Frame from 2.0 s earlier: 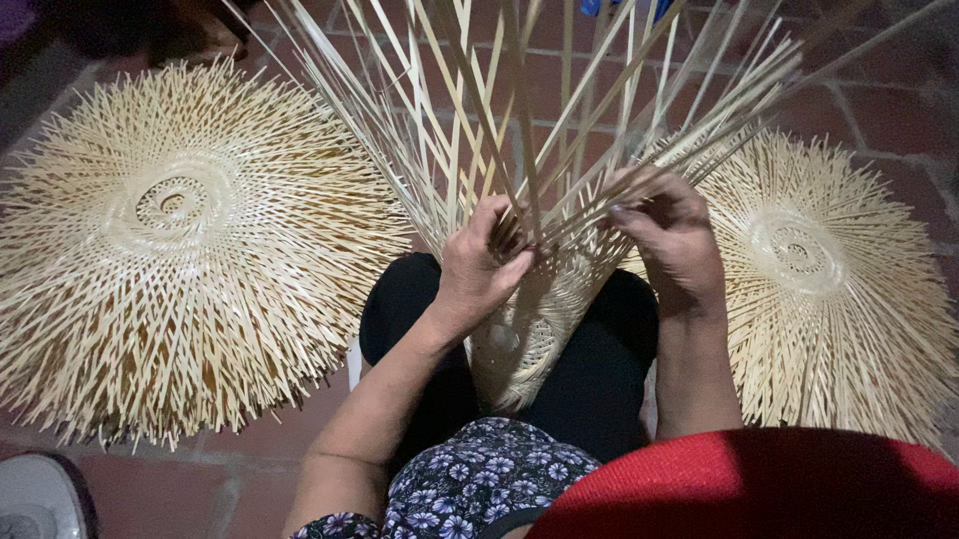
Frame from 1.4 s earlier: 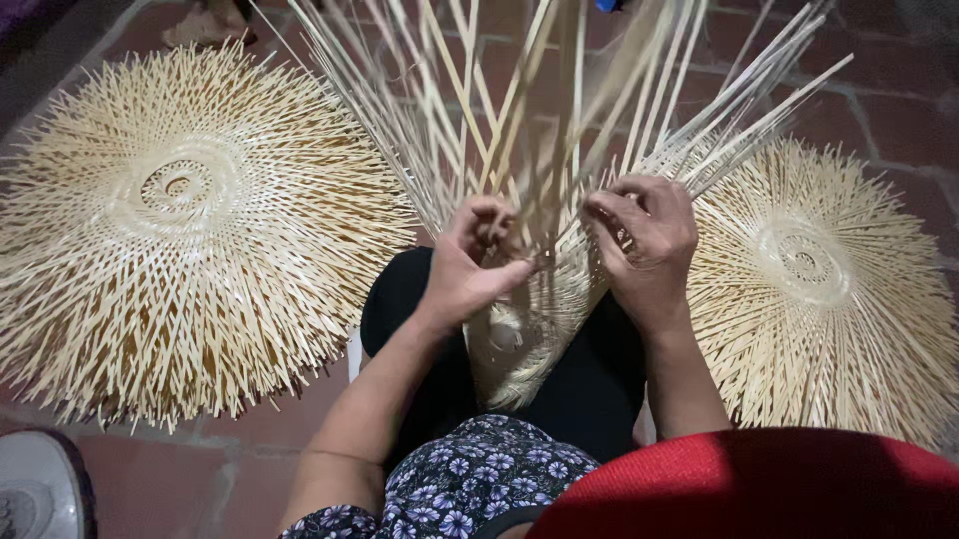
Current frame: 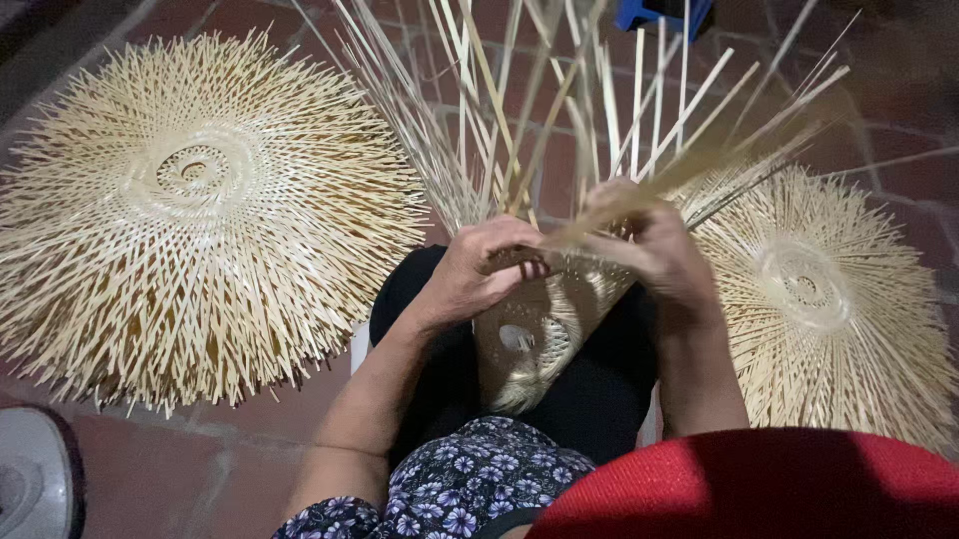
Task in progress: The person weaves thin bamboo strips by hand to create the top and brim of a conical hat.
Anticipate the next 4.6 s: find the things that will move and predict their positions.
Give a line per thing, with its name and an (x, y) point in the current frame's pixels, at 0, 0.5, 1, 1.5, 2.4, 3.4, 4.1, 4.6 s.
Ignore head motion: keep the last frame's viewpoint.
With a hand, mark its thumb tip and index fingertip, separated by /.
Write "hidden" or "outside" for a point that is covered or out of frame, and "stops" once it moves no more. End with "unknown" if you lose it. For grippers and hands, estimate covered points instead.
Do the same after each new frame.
partly woven bamboo hat with long loose strips: (554, 279) (556, 273) (547, 267) (548, 268) (545, 272) (548, 269) (540, 263) (539, 263)
left hand: (539, 266)/(551, 247) (544, 262)/(546, 233) (522, 216)/(496, 201) (508, 250)/(487, 228) (528, 241)/(530, 224) (534, 254)/(533, 232) (515, 236)/(523, 236) (540, 231)/(524, 196)
right hand: (578, 247)/(577, 236) (608, 191)/(630, 153) (596, 195)/(596, 192) (598, 195)/(596, 158) (555, 226)/(566, 197) (570, 179)/(589, 155) (538, 222)/(546, 195) (596, 256)/(582, 241)

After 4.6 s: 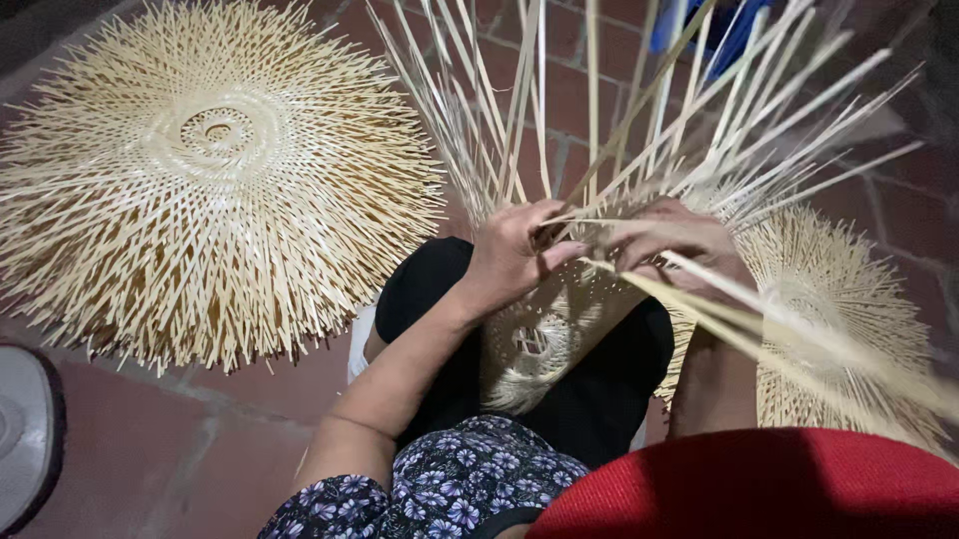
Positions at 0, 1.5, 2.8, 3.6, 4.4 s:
left hand: (578, 247)/(564, 210) (550, 262)/(548, 254) (537, 265)/(537, 252) (541, 256)/(542, 241) (481, 258)/(516, 245)
right hand: (631, 279)/(620, 263) (581, 239)/(575, 215) (591, 213)/(591, 201) (591, 194)/(617, 138) (547, 228)/(548, 207)

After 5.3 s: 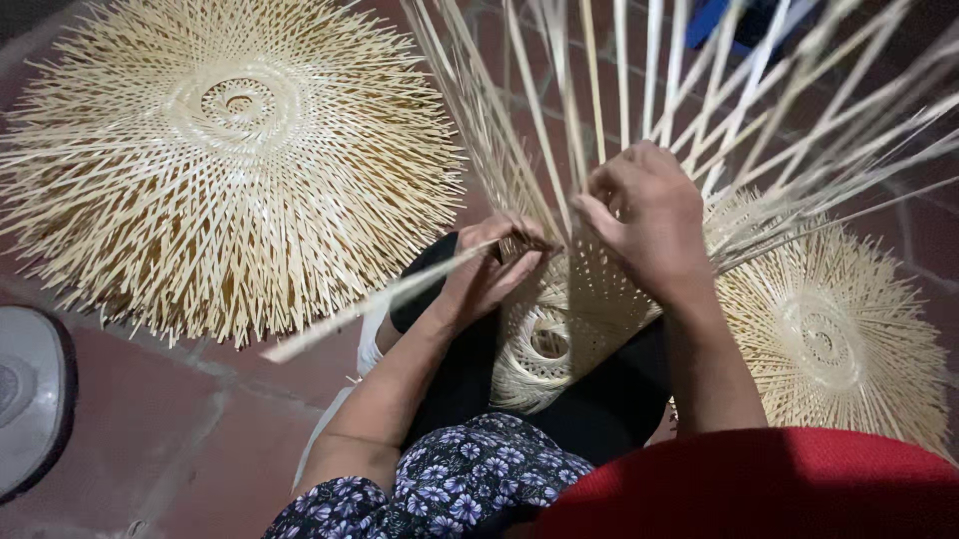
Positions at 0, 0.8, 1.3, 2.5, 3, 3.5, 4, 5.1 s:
partly woven bamboo hat with long loose strips: (577, 273) (581, 268) (579, 265) (627, 292) (640, 283) (637, 287) (648, 298) (650, 295)
left hand: (544, 250)/(540, 240) (558, 236)/(544, 229) (535, 201)/(535, 197) (644, 262)/(645, 260) (635, 240)/(615, 203) (651, 269)/(627, 236) (657, 295)/(664, 264) (648, 283)/(661, 263)
right hand: (579, 206)/(600, 201) (597, 220)/(589, 205) (604, 182)/(614, 179) (727, 258)/(719, 257) (731, 260)/(757, 253) (741, 275)/(747, 251) (748, 245)/(754, 234) (719, 232)/(745, 208)

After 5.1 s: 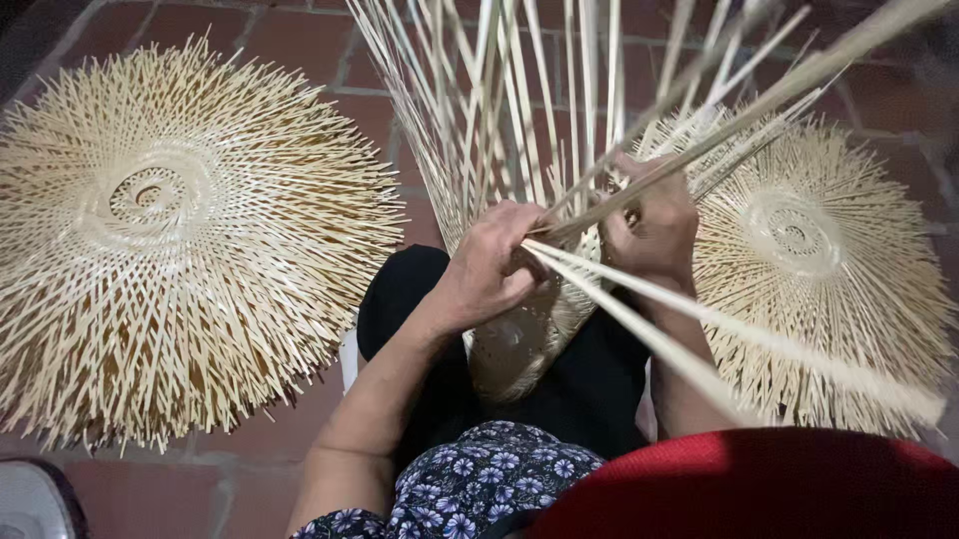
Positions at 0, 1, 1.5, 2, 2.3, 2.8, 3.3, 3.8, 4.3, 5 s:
partly woven bamboo hat with long loose strips: (551, 269) (539, 270) (537, 275) (539, 268) (540, 265) (538, 266) (539, 265) (526, 260) (533, 263) (523, 265)
left hand: (543, 260)/(547, 237) (549, 253)/(550, 242) (560, 237)/(544, 210) (538, 252)/(537, 241) (539, 259)/(534, 237) (537, 265)/(536, 245) (533, 248)/(533, 217) (507, 219)/(479, 187) (552, 261)/(526, 209) (542, 231)/(531, 210)
right hand: (597, 188)/(610, 159) (589, 222)/(592, 214) (624, 269)/(601, 251) (556, 197)/(559, 207) (584, 210)/(591, 203) (576, 223)/(568, 211) (561, 176)/(558, 152) (595, 181)/(588, 168) (585, 173)/(586, 159) (623, 309)/(571, 281)

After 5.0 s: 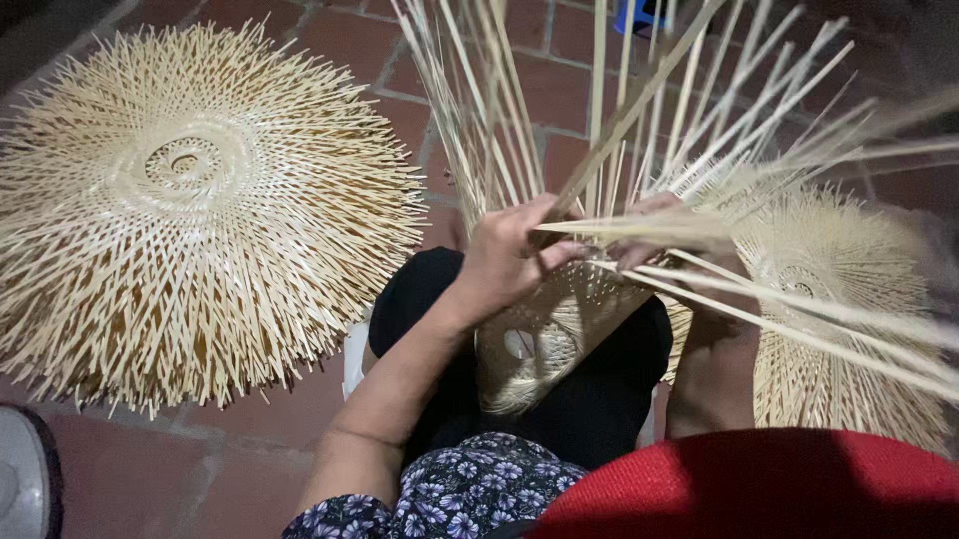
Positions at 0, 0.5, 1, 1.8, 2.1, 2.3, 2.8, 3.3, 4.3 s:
partly woven bamboo hat with long loose strips: (560, 279) (564, 278) (566, 285) (569, 274) (571, 270) (592, 288) (581, 269) (557, 274) (553, 268)
left hand: (583, 248)/(574, 227) (557, 272)/(557, 257) (547, 272)/(549, 260) (561, 252)/(555, 233) (532, 261)/(529, 248) (525, 260)/(527, 244) (527, 254)/(529, 235) (542, 246)/(539, 239) (526, 247)/(524, 232)
right hand: (657, 335)/(607, 301) (609, 197)/(629, 171) (557, 235)/(566, 217) (610, 211)/(613, 194) (572, 193)/(593, 179) (576, 208)/(589, 200) (614, 241)/(602, 205) (578, 221)/(570, 212) (569, 187)/(588, 165)

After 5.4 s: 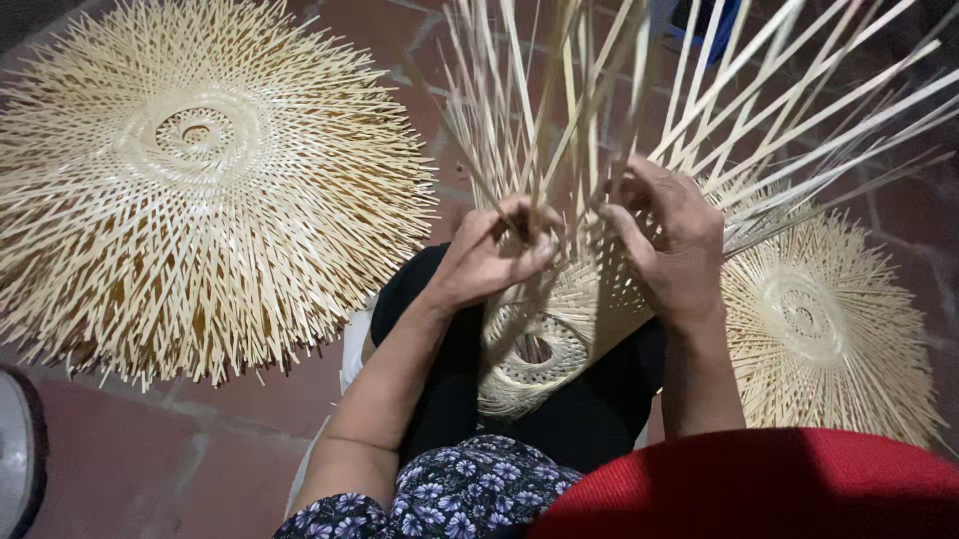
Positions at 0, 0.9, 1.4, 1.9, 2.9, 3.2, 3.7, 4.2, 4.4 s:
partly woven bamboo hat with long loose strips: (566, 277) (583, 283) (599, 287) (597, 268) (570, 259) (567, 259) (563, 264) (557, 262) (555, 266)
left hand: (552, 252)/(552, 228) (532, 260)/(528, 236) (536, 222)/(504, 161) (540, 248)/(527, 214) (547, 223)/(551, 210) (525, 219)/(540, 212) (527, 245)/(533, 241) (525, 246)/(529, 229) (523, 245)/(530, 231)
right hand: (604, 211)/(616, 163) (594, 202)/(623, 161) (605, 180)/(614, 175) (626, 197)/(618, 194) (613, 233)/(602, 222) (582, 178)/(600, 133) (562, 186)/(577, 170) (560, 193)/(576, 183) (550, 211)/(554, 184)

